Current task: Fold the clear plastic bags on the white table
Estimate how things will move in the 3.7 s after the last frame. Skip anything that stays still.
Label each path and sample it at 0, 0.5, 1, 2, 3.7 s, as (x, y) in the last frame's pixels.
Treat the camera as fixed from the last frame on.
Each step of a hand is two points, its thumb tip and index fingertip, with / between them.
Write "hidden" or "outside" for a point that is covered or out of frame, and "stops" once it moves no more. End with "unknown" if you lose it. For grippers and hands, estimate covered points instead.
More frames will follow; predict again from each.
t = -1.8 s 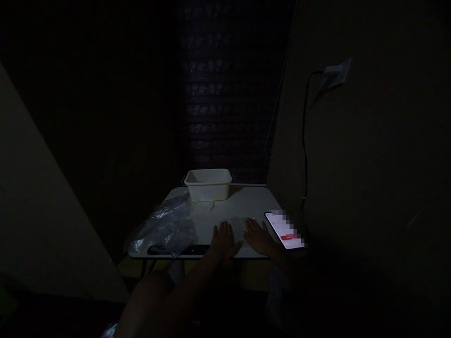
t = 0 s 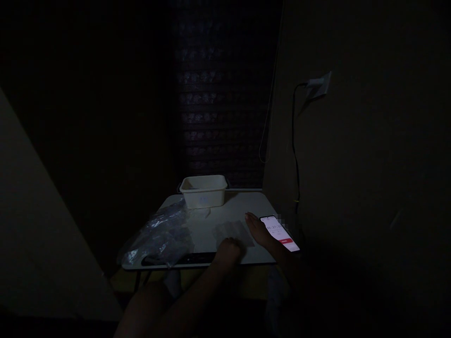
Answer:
left hand: (237, 254)/(239, 255) (219, 220)/(224, 222) (222, 226)/(223, 230) (217, 227)/(220, 225) (217, 237)/(218, 239)
right hand: (246, 218)/(243, 216) (256, 214)/(239, 220) (241, 226)/(238, 224) (242, 229)/(238, 225) (240, 248)/(233, 248)

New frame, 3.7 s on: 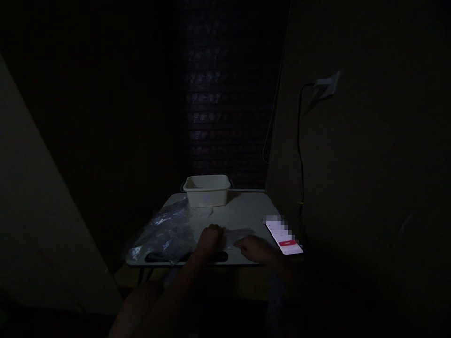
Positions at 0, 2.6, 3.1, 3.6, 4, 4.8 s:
left hand: (220, 236)/(220, 238) (220, 235)/(224, 233) (224, 238)/(227, 234) (225, 235)/(231, 232) (223, 236)/(227, 233) (230, 245)/(231, 234)
right hand: (242, 248)/(235, 247) (240, 257)/(231, 253) stops

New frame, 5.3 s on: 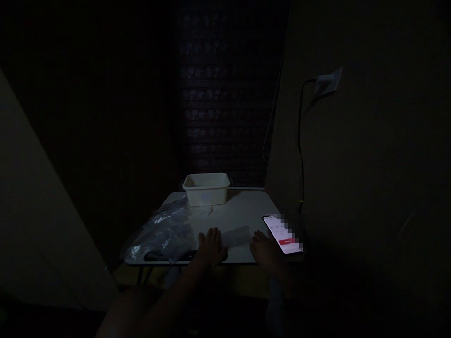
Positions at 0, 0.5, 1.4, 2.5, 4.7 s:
left hand: (227, 246)/(221, 233) (228, 245)/(227, 233) (230, 245)/(223, 232) (230, 246)/(223, 233) (239, 258)/(246, 250)
right hand: (252, 245)/(250, 243) (228, 243)/(226, 232) (242, 234)/(245, 224) (245, 234)/(247, 224) unknown

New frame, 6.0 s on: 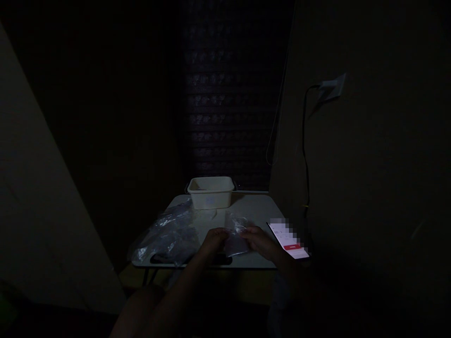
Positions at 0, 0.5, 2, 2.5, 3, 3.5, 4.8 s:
clear plastic bag: (237, 235) (239, 240) (237, 242) (244, 246) (241, 248) stops
left hand: (231, 235)/(231, 237) (228, 235)/(231, 234) (228, 232)/(227, 238) (246, 269)/(237, 240) (247, 275)/(240, 245) (243, 268)/(240, 244) (241, 267)/(239, 245)
right hand: (241, 234)/(240, 235) (245, 236)/(240, 230) (243, 232)/(243, 236) (251, 235)/(249, 236) (235, 253)/(233, 240) unknown

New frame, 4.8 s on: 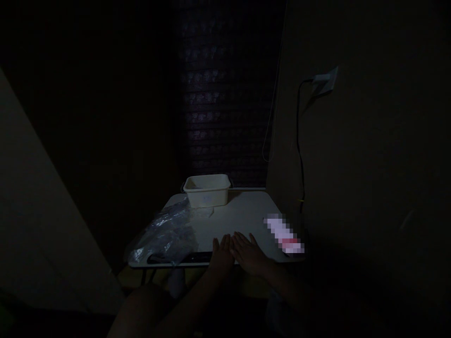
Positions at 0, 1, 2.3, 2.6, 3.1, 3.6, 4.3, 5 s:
clear plastic bag: (237, 246) (239, 246) (232, 237) (230, 234) (237, 220) (229, 189) (215, 200) (215, 190)
left hand: (238, 263)/(236, 241) (227, 253)/(230, 253) (221, 233)/(224, 233) (218, 230)/(221, 229) (203, 209)/(205, 200) (198, 200)/(200, 193) (197, 210)/(197, 210) (199, 196)/(200, 195)

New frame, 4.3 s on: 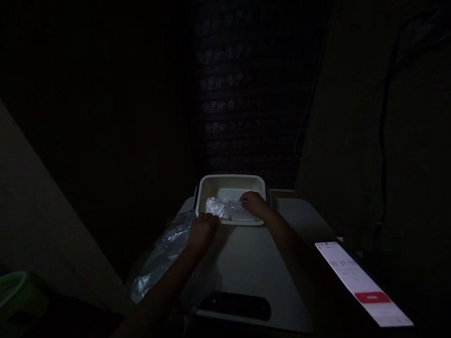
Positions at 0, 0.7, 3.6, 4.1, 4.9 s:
clear plastic bag: (241, 210) (242, 197) hidden hidden hidden
left hand: (218, 224)/(218, 222) (220, 204)/(221, 202) (223, 207)/(224, 207) (228, 217)/(230, 210) (264, 288)/(249, 260)
right hand: (243, 204)/(239, 202) (257, 186)/(251, 184) (280, 238)/(275, 239) unknown

